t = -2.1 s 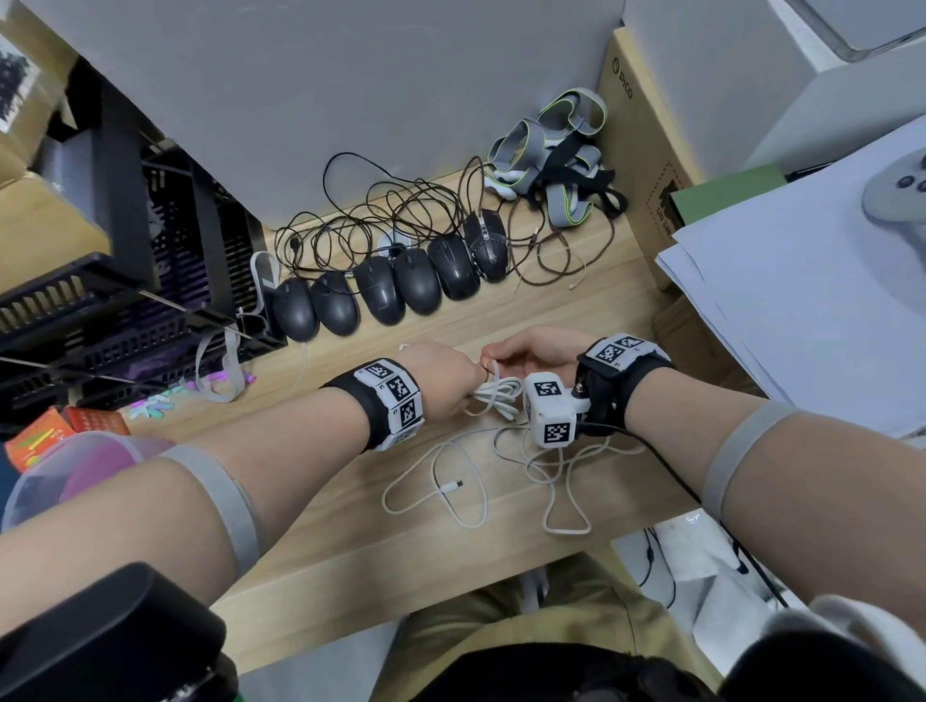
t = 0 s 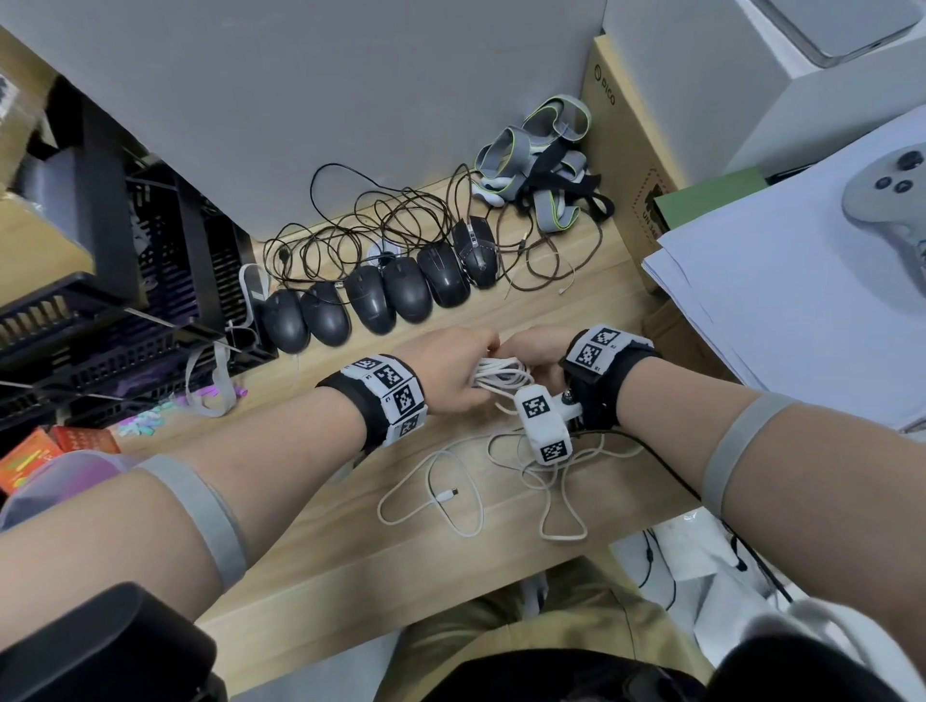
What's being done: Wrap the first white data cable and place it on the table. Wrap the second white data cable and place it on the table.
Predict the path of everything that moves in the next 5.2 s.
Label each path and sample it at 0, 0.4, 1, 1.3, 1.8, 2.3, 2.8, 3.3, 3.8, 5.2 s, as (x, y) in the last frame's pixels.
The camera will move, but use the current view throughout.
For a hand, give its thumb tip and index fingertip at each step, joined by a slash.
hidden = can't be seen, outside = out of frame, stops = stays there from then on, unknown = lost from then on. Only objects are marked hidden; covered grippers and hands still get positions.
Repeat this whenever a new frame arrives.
white data cable: (501, 378) (499, 376) (496, 330) (459, 327) (449, 334) (443, 347) (464, 349) (527, 315) (563, 306) (588, 338)
white data cable: (499, 466) (499, 466) (499, 466) (499, 466) (499, 466) (499, 466) (499, 466) (499, 466) (499, 466) (446, 464)
left hand: (500, 383)/(493, 351) (495, 388)/(493, 380) (493, 351)/(496, 348) (477, 343)/(472, 346) (464, 355)/(453, 354) (465, 350)/(448, 360) (465, 360)/(475, 369) (497, 332)/(497, 342) (452, 365)/(453, 375) (411, 477)/(406, 479)

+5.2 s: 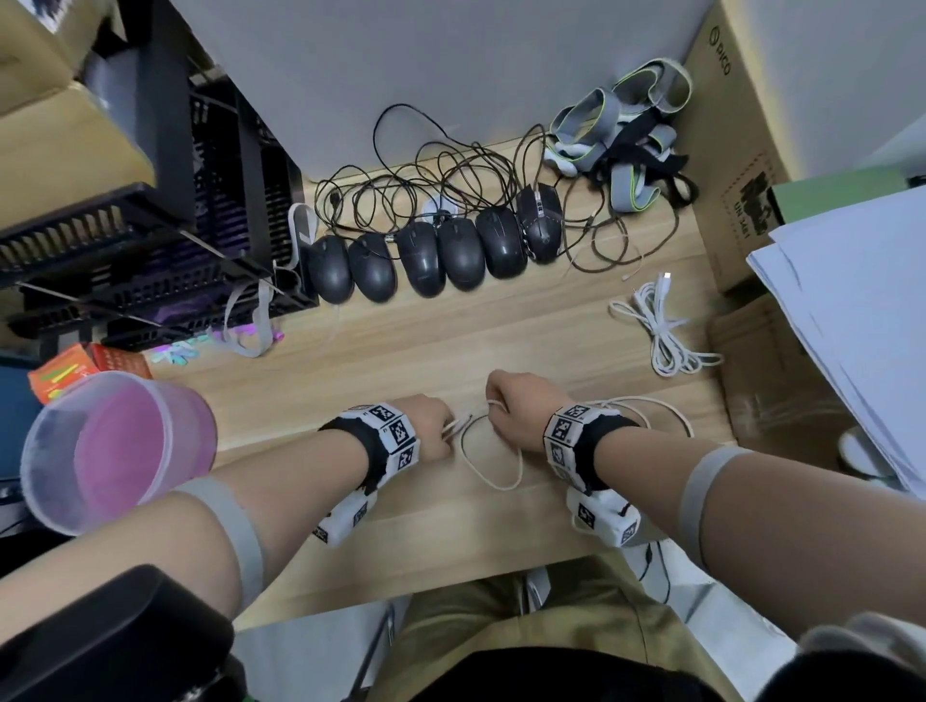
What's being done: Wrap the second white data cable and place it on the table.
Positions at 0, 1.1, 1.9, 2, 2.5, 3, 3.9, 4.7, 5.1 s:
white data cable: (489, 441) (469, 337) (502, 384) (482, 359) (489, 328) (483, 325) (520, 344) (491, 299) (485, 312)
left hand: (443, 448)/(437, 449) (444, 261)/(457, 292) (515, 370)/(500, 325) (505, 347)/(484, 346) (457, 216)/(460, 261) (452, 293)/(449, 288) (536, 340)/(485, 346) (470, 243)/(477, 269) (436, 251)/(456, 260)
right hand: (494, 405)/(494, 402) (459, 369)/(451, 331) (478, 330)/(474, 328) (480, 302)/(490, 294) (448, 349)/(458, 316) (470, 315)/(464, 314) (528, 278)/(508, 286) (464, 313)/(466, 333) (469, 319)/(472, 302)

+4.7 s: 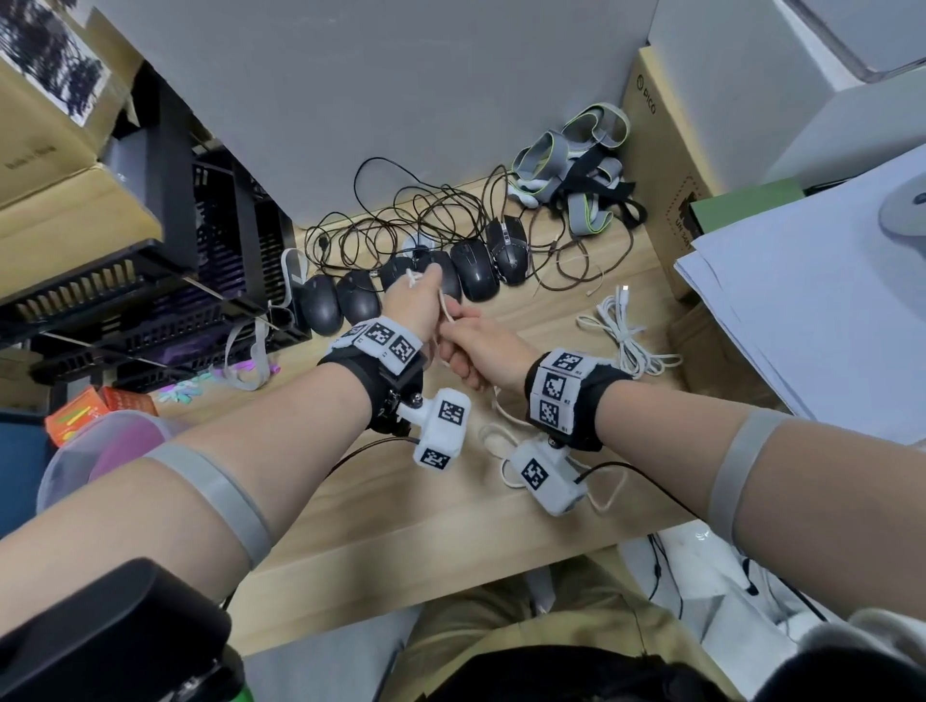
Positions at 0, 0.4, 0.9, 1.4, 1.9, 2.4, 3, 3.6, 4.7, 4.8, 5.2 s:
white data cable: (446, 311) (444, 323) (520, 443) (455, 330) (442, 339) (433, 346) (488, 401) (436, 370) (437, 364) (432, 364) (462, 372)
left hand: (438, 270)/(446, 292) (410, 279)/(427, 286) (501, 328)/(474, 325) (461, 336)/(438, 344) (454, 275)/(441, 302) (439, 236)/(431, 274) (510, 285)/(456, 344) (493, 294)/(461, 324) (460, 261)/(444, 294) (474, 268)/(458, 302) (514, 360)/(473, 381)
right hand: (434, 330)/(439, 348) (441, 336)/(445, 322) (451, 352)/(440, 375) (489, 346)/(489, 365) (446, 358)/(449, 365) (467, 384)/(486, 403) (458, 336)/(465, 319) (491, 298)/(487, 313) (457, 407)/(475, 424) (458, 411)/(483, 426) (488, 367)/(505, 361)

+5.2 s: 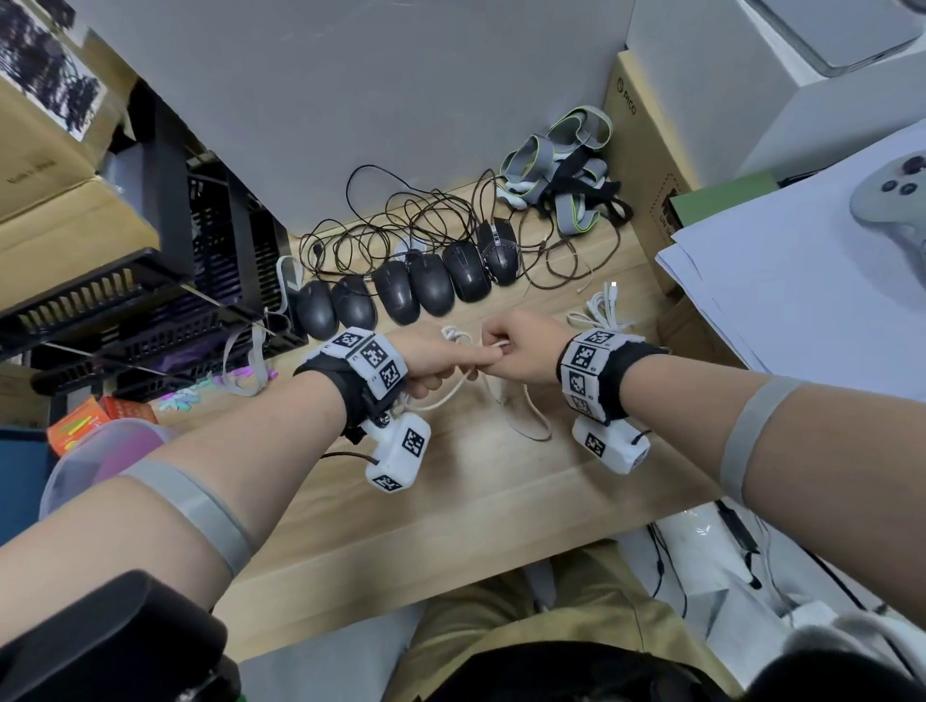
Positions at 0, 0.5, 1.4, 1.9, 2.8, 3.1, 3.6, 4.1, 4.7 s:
white data cable: (454, 369) (439, 351) (432, 322) (436, 357) (463, 314) (437, 381) (463, 329) (449, 348) (443, 334)
left hand: (505, 355)/(465, 378) (458, 341)/(442, 337) (428, 249)/(417, 291) (466, 339)/(447, 349) (520, 311)/(463, 353) (505, 283)/(479, 365) (509, 347)/(457, 365) (461, 283)/(469, 319) (493, 305)/(461, 347)
right hand: (480, 363)/(496, 357) (479, 350)/(481, 346) (478, 394)/(484, 398) (445, 407)/(446, 374) (451, 381)/(465, 388) (443, 373)/(478, 363) (481, 330)/(494, 330) (476, 366)/(466, 364) (488, 385)/(491, 393)

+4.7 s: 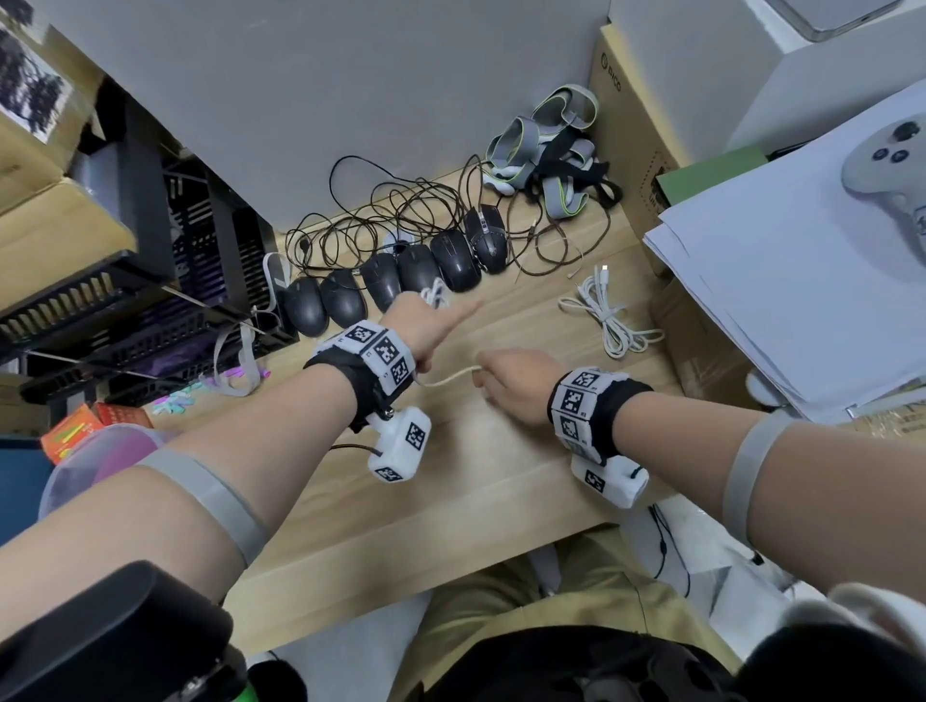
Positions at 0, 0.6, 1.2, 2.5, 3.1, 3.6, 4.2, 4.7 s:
white data cable: (431, 326) (430, 339) (406, 328) (431, 340) (430, 329) (435, 344) (416, 329) (448, 340)
left hand: (480, 295)/(450, 338) (472, 324)/(431, 347) (444, 312)/(402, 325) (478, 336)/(453, 337) (471, 291)/(451, 317) (492, 294)/(463, 323) (423, 262)/(420, 294) (481, 291)/(469, 319)
right hand: (479, 375)/(483, 383) (532, 343)/(514, 351) (482, 393)/(479, 317) (467, 325)/(468, 344) (514, 316)/(506, 339) (463, 315)/(455, 330) (448, 364)/(453, 345) (435, 388)/(446, 335)

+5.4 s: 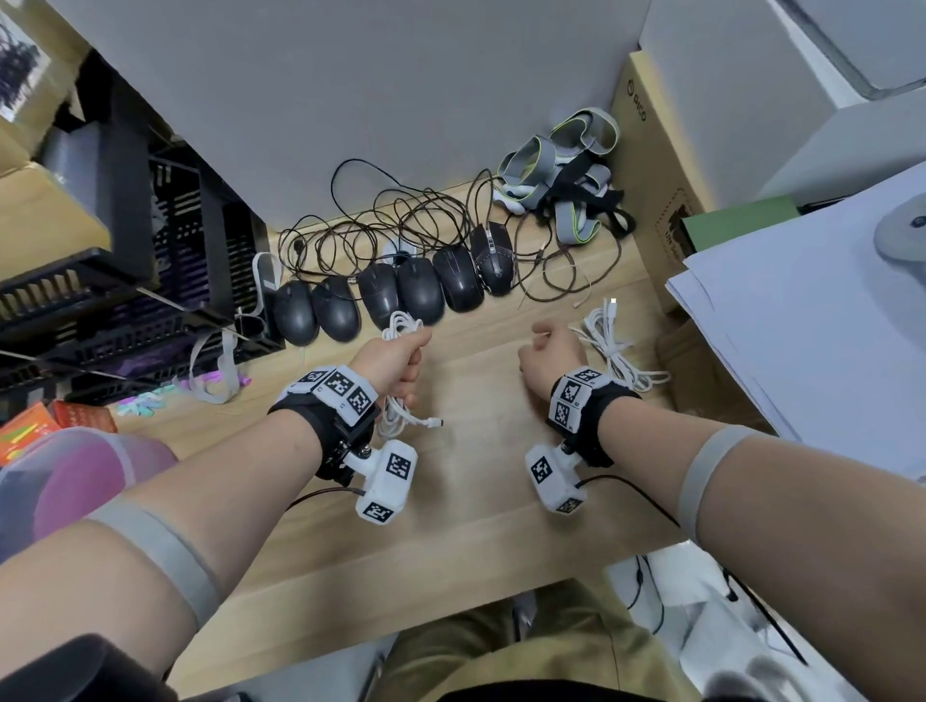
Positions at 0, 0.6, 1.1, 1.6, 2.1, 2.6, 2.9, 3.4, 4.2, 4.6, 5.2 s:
white data cable: (398, 379) (382, 376) (403, 383) (471, 378) (439, 364) (453, 337) (434, 366) (465, 388) (445, 389) (433, 410) (453, 392)
thin pale cable tie: (582, 298) (571, 286) (494, 357) (479, 355) (475, 351) (473, 360) (468, 390) (467, 393) (438, 380) (444, 377) (461, 378)
left hand: (433, 332)/(412, 358) (417, 338)/(395, 359) (445, 372)/(412, 374) (479, 410)/(466, 409) (469, 365)/(452, 376) (474, 341)/(450, 362) (475, 331)/(438, 384) (498, 385)/(467, 408) (475, 388)/(455, 404) (482, 370)/(455, 403) (469, 372)/(468, 401)
right hand: (528, 348)/(532, 329) (545, 312)/(559, 314) (542, 351)/(540, 341) (482, 336)/(476, 342) (480, 368)/(487, 375) (468, 385)/(471, 392) (451, 382)/(453, 394) (462, 332)/(456, 315) (454, 407)/(440, 340) (456, 402)/(454, 359) (471, 382)/(472, 367)

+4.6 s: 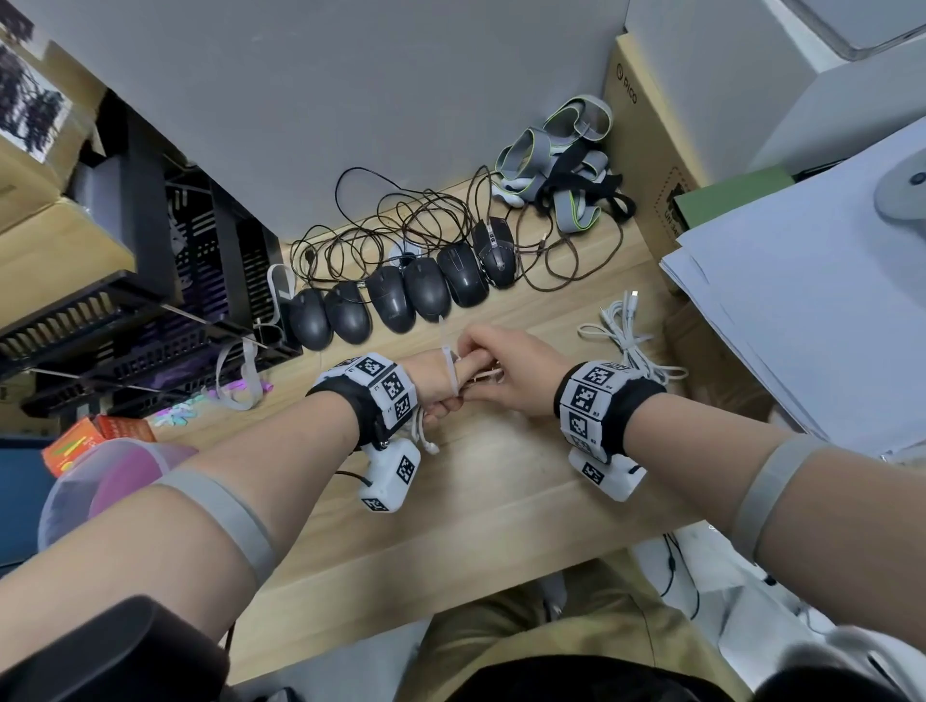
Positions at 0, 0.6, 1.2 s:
white data cable: (441, 402) (460, 384) (465, 391)
thin pale cable tie: (450, 371) (467, 370) (472, 367)
left hand: (488, 362)/(463, 395) (475, 364)/(474, 392) (474, 419)/(482, 404)
right hand: (463, 393)/(459, 352) (476, 373)/(477, 359) (488, 372)/(482, 359)

